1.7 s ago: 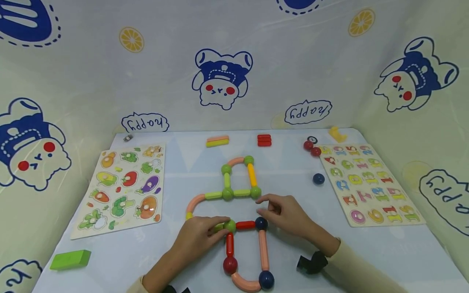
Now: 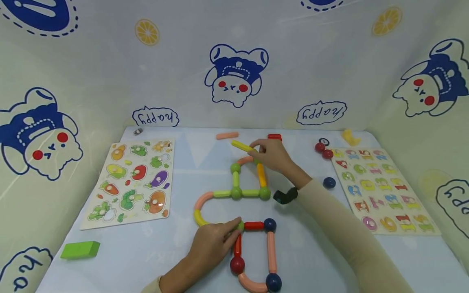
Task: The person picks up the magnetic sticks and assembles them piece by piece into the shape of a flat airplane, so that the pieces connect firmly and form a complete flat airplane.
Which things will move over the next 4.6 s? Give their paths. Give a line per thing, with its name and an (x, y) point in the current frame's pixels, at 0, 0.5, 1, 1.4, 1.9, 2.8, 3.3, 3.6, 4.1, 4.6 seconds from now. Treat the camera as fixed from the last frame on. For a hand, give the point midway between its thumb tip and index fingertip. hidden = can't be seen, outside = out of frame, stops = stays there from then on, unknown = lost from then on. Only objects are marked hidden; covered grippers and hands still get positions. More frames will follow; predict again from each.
long yellow magnetic stick: (243, 147) (280, 193) (286, 197) stops
long pink magnetic stick: (227, 135) (227, 135) (227, 135) (227, 135) (227, 135) (228, 136) (243, 148) (274, 182) (297, 216) (292, 220)
right hand: (247, 153) (284, 197) (291, 202) (291, 203) (287, 185) (229, 139) (245, 149) (275, 182) (300, 218) (295, 220)

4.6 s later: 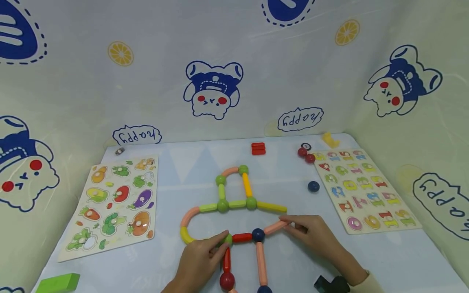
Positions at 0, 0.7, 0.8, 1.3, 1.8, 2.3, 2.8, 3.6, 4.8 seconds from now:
dark blue magnetic ball: (314, 187) (314, 187) (314, 187) (314, 185) (303, 197) (296, 210) (292, 211) stops
left hand: (229, 241) (261, 239) (263, 238) (259, 238) stops
right hand: (281, 226) (317, 191) (319, 189) (315, 186) (303, 199) (296, 213) (293, 214) (293, 212) (260, 152)

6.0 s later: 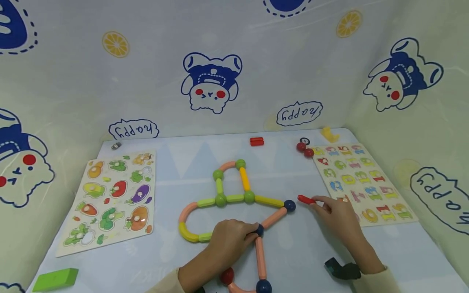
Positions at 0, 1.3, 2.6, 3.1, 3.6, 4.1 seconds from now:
short red magnetic stick: (257, 143) (257, 143) (257, 146) (269, 152) (298, 182) (302, 197)
right hand: (311, 205) (301, 193) (257, 147) (270, 155) (299, 184) (304, 201)

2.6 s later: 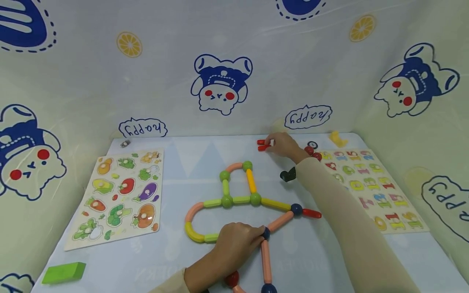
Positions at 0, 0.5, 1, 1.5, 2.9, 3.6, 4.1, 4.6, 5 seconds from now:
short red magnetic stick: (264, 148) (276, 155) (305, 185) (310, 202) stops
red magnetic ball: (317, 156) (317, 156) (317, 156) (317, 156) (319, 157) (317, 162) (319, 192) (316, 195) (317, 196)
left hand: (264, 237) (265, 236) (266, 236) (266, 237) (302, 213) (300, 213) stops
right hand: (265, 149) (277, 158) (306, 188) (311, 205) (321, 159) (318, 164) (319, 193) (317, 196) (319, 167)

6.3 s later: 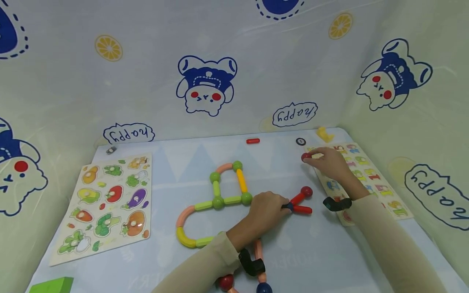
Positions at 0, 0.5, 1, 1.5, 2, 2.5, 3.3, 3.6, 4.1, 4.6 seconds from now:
short red magnetic stick: (253, 141) (253, 141) (253, 141) (253, 141) (253, 141) (253, 141) (272, 153) (305, 178) (315, 195) (314, 200)
red magnetic ball: (306, 157) (322, 198) (317, 211) stops
right hand: (307, 158) (322, 199) (317, 213) (307, 192) (262, 143) (255, 144) (276, 158) (308, 183) (316, 202) (315, 209)

